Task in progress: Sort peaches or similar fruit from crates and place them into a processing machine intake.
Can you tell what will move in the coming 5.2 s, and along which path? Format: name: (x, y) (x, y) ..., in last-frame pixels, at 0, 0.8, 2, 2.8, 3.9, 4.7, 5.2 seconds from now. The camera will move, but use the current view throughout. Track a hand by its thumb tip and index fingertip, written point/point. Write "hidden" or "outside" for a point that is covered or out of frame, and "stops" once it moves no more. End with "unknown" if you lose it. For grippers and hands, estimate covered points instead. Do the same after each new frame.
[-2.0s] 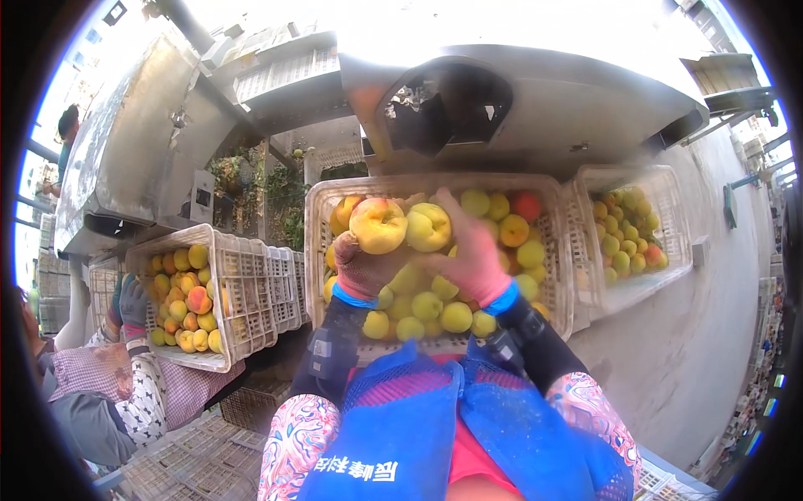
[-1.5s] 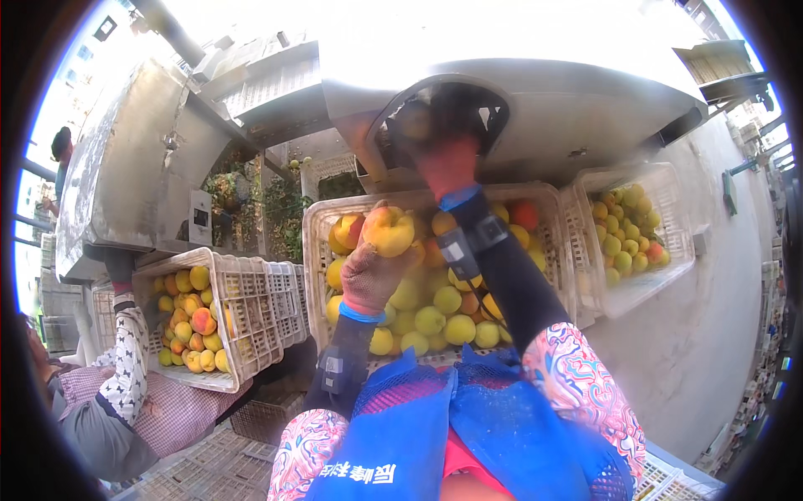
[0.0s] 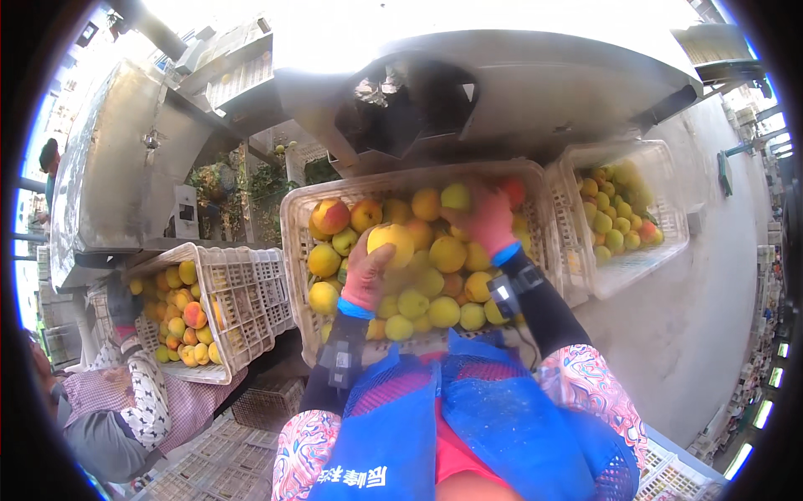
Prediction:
large yellow peach: (390, 245) (396, 271) (354, 207) (386, 171) hidden hidden hidden
green peach: (457, 198) (447, 239) hidden hidden hidden hidden hidden
yellow peach: hidden hidden hidden hidden (386, 244) (363, 217) (389, 188)
yellow peach: hidden hidden hidden hidden (432, 250) (392, 107) hidden
left hand: (390, 247)/(386, 224) (346, 280)/(382, 234) (313, 204)/(363, 186) (365, 212)/(369, 191) (365, 247)/(399, 221) (325, 224)/(365, 194) (361, 217)/(373, 199)
right hand: (443, 212)/(460, 186) (455, 249)/(439, 212) (374, 163)/(388, 127) (375, 201)/(406, 136) (439, 275)/(423, 219) (383, 135)/(407, 102) (371, 215)/(395, 156)

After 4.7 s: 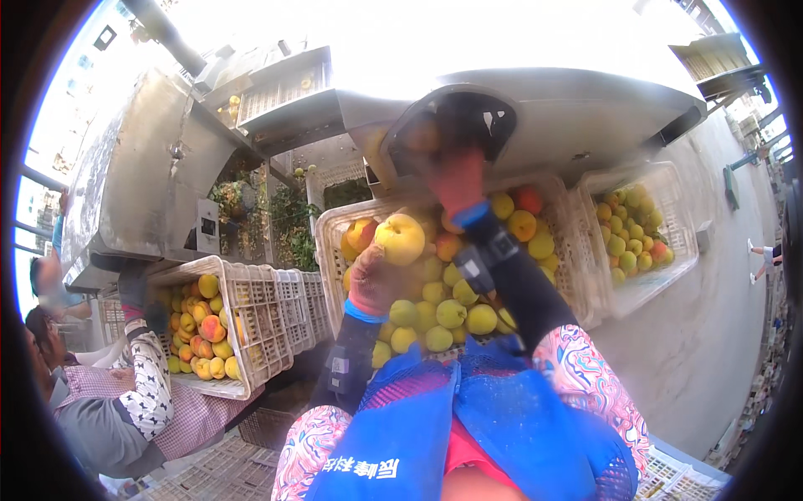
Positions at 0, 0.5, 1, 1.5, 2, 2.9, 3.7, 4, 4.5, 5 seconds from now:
yellow peach: (399, 238) (424, 210) hidden hidden hidden hidden hidden hidden hidden hidden
pale green peach: hidden hidden hidden (406, 280) (383, 255) (384, 219) hidden hidden hidden hidden
orange-yellow peach: (450, 218) (450, 218) (450, 218) (453, 216) (417, 251) hidden hidden hidden hidden hidden
yellow peach with pink blush: hidden hidden hidden hidden hidden hidden hidden hidden (390, 276) (415, 294)
left hand: (364, 243)/(399, 216) (395, 238)/(405, 222) (400, 326)/(412, 311) (404, 290)/(408, 263) (362, 259)/(389, 232) (362, 225)/(391, 209) (394, 287)/(395, 271) (402, 290)/(399, 277) (372, 275)/(394, 256) (416, 281)/(424, 250)
right hand: (415, 162)/(438, 131) (407, 236)/(430, 181) (424, 163)/(437, 136) (446, 227)/(458, 210) (425, 264)/(427, 220) (402, 176)/(426, 130) (425, 208)/(435, 184) (441, 263)/(440, 233) (420, 260)/(431, 227) (433, 265)/(434, 230)

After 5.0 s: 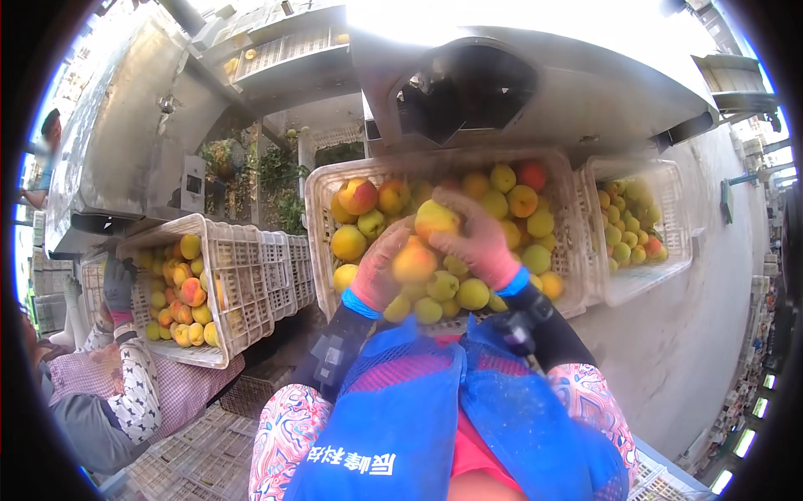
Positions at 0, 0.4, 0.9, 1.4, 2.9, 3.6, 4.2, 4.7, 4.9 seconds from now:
yellow peach with pink blush: (413, 261) (425, 263) (327, 221) (398, 220) (432, 123) hidden hidden hidden hidden
red and yellow peach: (437, 220) (449, 209) (468, 209) (434, 179) hidden hidden hidden hidden hidden
sprig of green leaves: hidden (413, 188) (306, 140) (388, 169) (246, 164) (323, 168) (343, 175) (354, 145) (202, 166)
large red and yellow peach: (358, 195) (358, 195) (358, 195) (358, 195) (358, 195) (358, 191) (379, 198) (381, 181) (389, 159)
orange-yellow peach: (394, 195) (394, 195) (394, 195) (394, 195) (394, 195) (391, 195) (437, 105) hidden hidden
left hand: (416, 246)/(425, 213) (429, 232)/(426, 210) (310, 181)/(345, 176) (378, 183)/(401, 173) (316, 156)/(283, 154) (372, 196)/(337, 173) (354, 193)/(381, 181) (332, 153)/(360, 138) (277, 119)/(242, 125)
right hand: (434, 231)/(437, 194) (474, 202)/(449, 176) (455, 231)/(467, 180) (417, 204)/(455, 147) (419, 138)/(455, 92) (382, 209)/(396, 183) (425, 121)/(458, 94) (368, 213)/(394, 148) (378, 198)/(416, 122)

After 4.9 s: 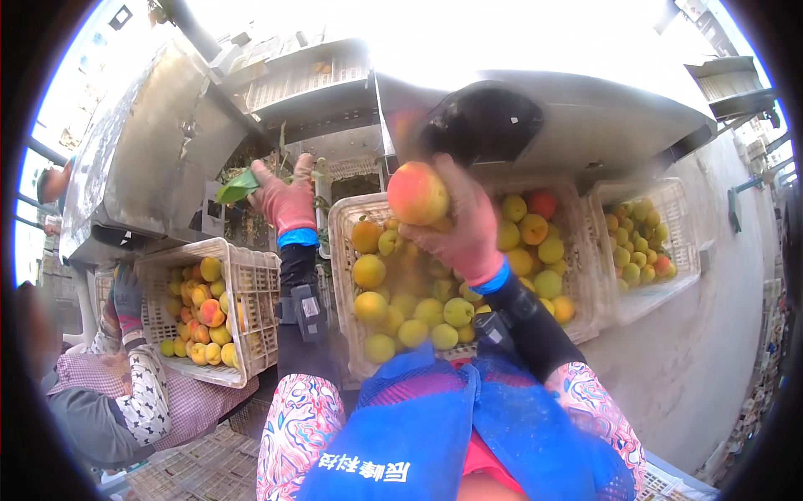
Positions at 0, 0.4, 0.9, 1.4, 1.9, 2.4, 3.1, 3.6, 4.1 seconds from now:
sprig of green leaves: (236, 188) (394, 180) (233, 227) hidden hidden hidden hidden hidden hidden
large red and yellow peach: (418, 193) (430, 206) (453, 160) hidden hidden hidden hidden hidden hidden
small yellow-green peach: hidden hidden (392, 231) (402, 232) (412, 232) (408, 212) (422, 205) hidden hidden
orange-red peach: (440, 217) (440, 217) (440, 217) (435, 226) (441, 240) (451, 200) hidden hidden hidden
left hand: (311, 149)/(275, 153) (423, 210)/(443, 184) (287, 188)/(265, 185) (408, 258)/(401, 219) (397, 231)/(424, 211) (376, 212)/(417, 196) (410, 198)/(420, 184) (424, 269)/(421, 233) (422, 282)/(421, 229)
right hand: (407, 228)/(443, 159) (414, 247)/(447, 179) (442, 173)/(484, 131) (431, 230)/(446, 216) (432, 224)/(443, 212) (434, 222)/(476, 165) (417, 219)/(430, 169) (445, 148)/(463, 128) (426, 264)/(429, 249)

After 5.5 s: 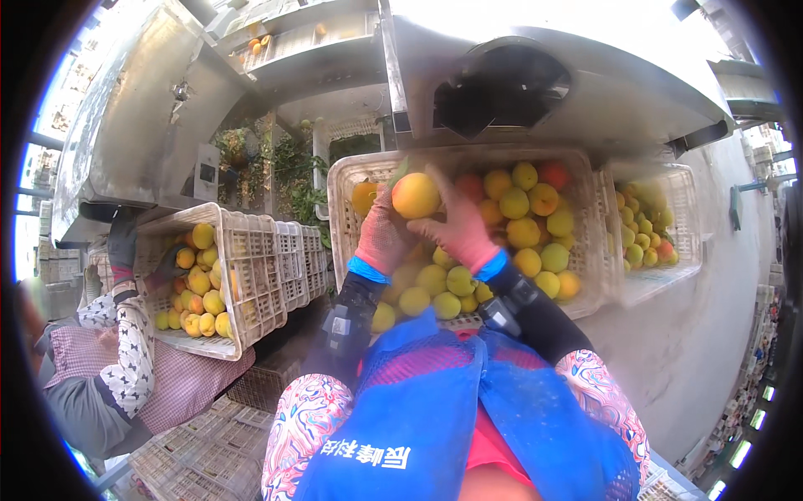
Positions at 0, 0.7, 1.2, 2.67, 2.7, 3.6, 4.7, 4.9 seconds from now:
orange peach: (415, 195) (468, 139) hidden hidden hidden hidden hidden hidden
yellow peach with leaf: hidden hidden hidden (420, 167) (424, 166) (467, 132) hidden hidden
left hand: (383, 181)/(419, 177) (419, 203)/(420, 181) (405, 245)/(407, 219) (382, 169)/(422, 161) (384, 167)/(423, 160) (412, 177)/(422, 170) (381, 196)/(375, 193) (365, 192)/(359, 184)
right hand: (413, 218)/(426, 168) (448, 161)/(491, 110) (437, 192)/(442, 168) (463, 136)/(489, 105) (465, 130)/(485, 103) (445, 152)/(487, 114) (410, 213)/(402, 190) (393, 221)/(386, 200)

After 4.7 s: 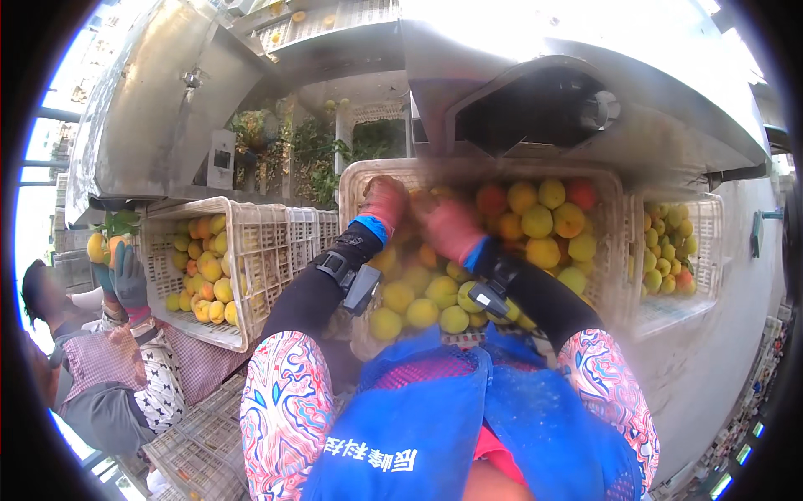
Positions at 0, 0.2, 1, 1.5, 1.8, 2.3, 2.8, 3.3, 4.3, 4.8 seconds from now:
golden yellow peach: hidden hidden (398, 233) (417, 204) (412, 201) (467, 174) hidden hidden hidden hidden
orange peach: hidden hidden (457, 218) (474, 136) hidden hidden hidden hidden hidden hidden
left hand: (389, 202)/(383, 198) (371, 200)/(364, 191) (340, 227)/(419, 191) (370, 204)/(423, 179) (422, 208)/(441, 177) (422, 173)/(450, 163) (414, 217)/(402, 187) (438, 233)/(419, 184) (406, 221)/(388, 198) (377, 221)/(398, 209)
right hand: (418, 225)/(410, 200) (400, 230)/(394, 206) (439, 252)/(472, 185) (457, 135)/(502, 101) (428, 189)/(461, 127) (441, 201)/(506, 138) (439, 191)/(444, 166) (433, 231)/(461, 184) (429, 211)/(445, 197) (420, 232)/(437, 209)

